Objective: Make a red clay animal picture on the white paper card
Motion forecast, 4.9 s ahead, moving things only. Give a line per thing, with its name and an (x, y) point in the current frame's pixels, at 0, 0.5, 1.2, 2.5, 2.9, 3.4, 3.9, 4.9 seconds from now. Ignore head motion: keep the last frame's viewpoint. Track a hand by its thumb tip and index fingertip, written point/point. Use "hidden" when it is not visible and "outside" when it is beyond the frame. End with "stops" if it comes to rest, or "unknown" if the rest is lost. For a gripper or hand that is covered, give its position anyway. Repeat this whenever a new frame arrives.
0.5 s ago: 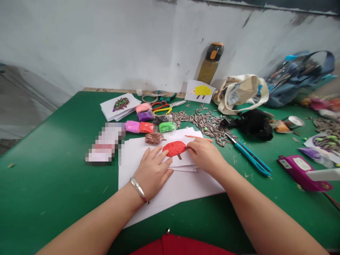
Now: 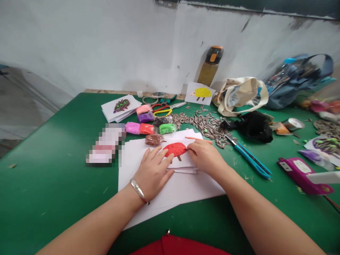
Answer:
bag of peach-pink clay: (143, 109) (143, 109) (143, 109) hidden (155, 105) (170, 158) (167, 150) (161, 151)
left hand: (172, 169)/(174, 157) (163, 158)/(164, 150) (152, 127)/(153, 128) (147, 106)/(145, 108) (151, 101)/(153, 103) (173, 150)/(174, 154) (175, 153)/(173, 158) (168, 154)/(171, 150)
right hand: (192, 149)/(189, 152) (190, 151)/(189, 154) (190, 151)/(192, 156) (188, 150)/(190, 156) (190, 146)/(187, 146) (180, 151)/(178, 150) (182, 150)/(176, 149) (174, 150)/(175, 154)

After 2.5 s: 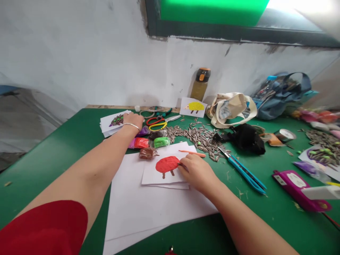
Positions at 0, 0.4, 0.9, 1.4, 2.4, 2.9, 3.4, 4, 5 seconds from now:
bag of peach-pink clay: hidden (149, 122) (161, 173) (159, 166) (155, 167) (152, 164) (153, 164) (155, 168) (154, 173)
left hand: (144, 121)/(142, 122) (145, 119)/(147, 119) (163, 166)/(165, 170) (166, 170)/(165, 174) (160, 170)/(163, 166) (157, 167)/(161, 163) (159, 166)/(161, 161) (161, 169)/(165, 169) (160, 174)/(158, 182)
right hand: (182, 165)/(184, 170) (182, 161)/(181, 161) (170, 167)/(169, 166) (172, 166)/(168, 165) (165, 165)/(166, 170) (164, 164)/(162, 166) (165, 165)/(163, 173) (163, 168)/(160, 171) (162, 173)/(158, 176)

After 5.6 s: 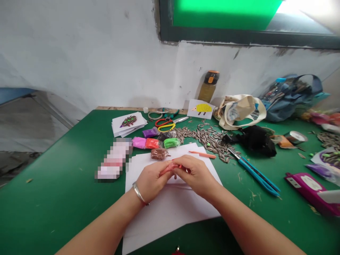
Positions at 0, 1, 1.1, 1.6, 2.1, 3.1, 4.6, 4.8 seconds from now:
bag of peach-pink clay: (168, 169) (169, 167) (169, 167) (167, 163) (154, 151) (151, 151) (151, 154) (151, 154)
small piece of peach-pink clay: hidden hidden hidden hidden (181, 156) (179, 160) (172, 166) (171, 166)
left hand: (174, 171)/(178, 168) (175, 168)/(179, 165) (175, 168)/(179, 165) (171, 164)/(174, 160) (158, 152)/(158, 148) (155, 149)/(153, 141) (174, 164)/(175, 170) (174, 165)/(174, 170)
right hand: (176, 168)/(171, 170) (179, 163)/(178, 164) (178, 163)/(177, 163) (183, 157)/(182, 157) (186, 154)/(183, 153) (179, 160)/(180, 161) (175, 168)/(171, 168) (175, 169)/(170, 170)

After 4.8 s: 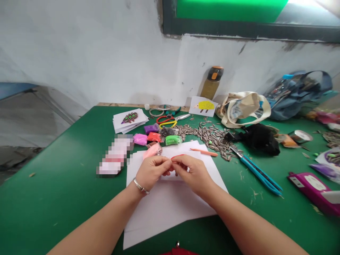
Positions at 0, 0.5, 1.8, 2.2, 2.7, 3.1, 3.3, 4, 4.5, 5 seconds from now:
left hand: (175, 162)/(175, 166) (177, 165)/(177, 168) (176, 161)/(176, 167) (176, 161)/(175, 165) (174, 159)/(174, 164) (174, 159)/(174, 168) (177, 162)/(178, 161) (176, 165)/(178, 158) (176, 165)/(178, 158) (178, 166)/(178, 173)
right hand: (176, 166)/(172, 167) (177, 164)/(172, 164) (178, 165)/(172, 165) (180, 162)/(174, 162) (178, 164)/(172, 163) (177, 167)/(171, 162) (176, 168)/(168, 160) (173, 169)/(172, 175) (173, 169)/(171, 174) (175, 171)/(168, 163)

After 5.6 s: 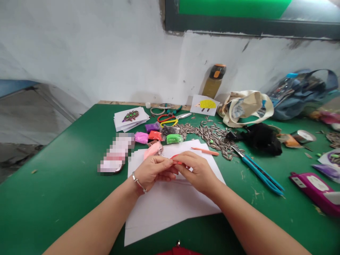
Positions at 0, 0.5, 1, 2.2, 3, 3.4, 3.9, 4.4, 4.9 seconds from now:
right hand: (177, 165)/(172, 162) (176, 165)/(172, 166) (176, 165)/(172, 165) (178, 163)/(173, 166) (178, 163)/(173, 167) (178, 162)/(174, 167) (178, 163)/(175, 168) (179, 164)/(174, 169) (180, 162)/(174, 165)

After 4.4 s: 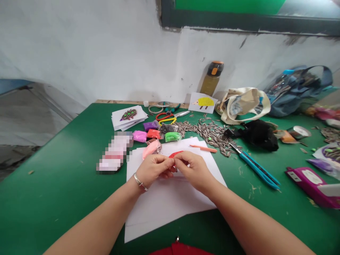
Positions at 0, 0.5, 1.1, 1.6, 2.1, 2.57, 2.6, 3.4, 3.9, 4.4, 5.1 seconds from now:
small piece of peach-pink clay: (174, 161) (173, 160) (171, 159) (172, 160) (166, 157) (167, 160) stops
left hand: (178, 161)/(176, 168) (177, 159)/(174, 167) (175, 157)/(173, 166) (175, 157)/(175, 165) (170, 155)/(168, 160) (168, 160)/(166, 165) (169, 160)/(165, 166) (166, 163)/(163, 169) (166, 163)/(164, 168) stops
right hand: (177, 162)/(172, 167) (178, 160)/(172, 163) (175, 164)/(171, 159) (174, 165)/(170, 162) (181, 156)/(178, 152) (182, 156)/(177, 157) (182, 156)/(177, 157) (178, 170)/(170, 169) (181, 165)/(171, 167) (177, 170)/(170, 168) (177, 167)/(170, 165)

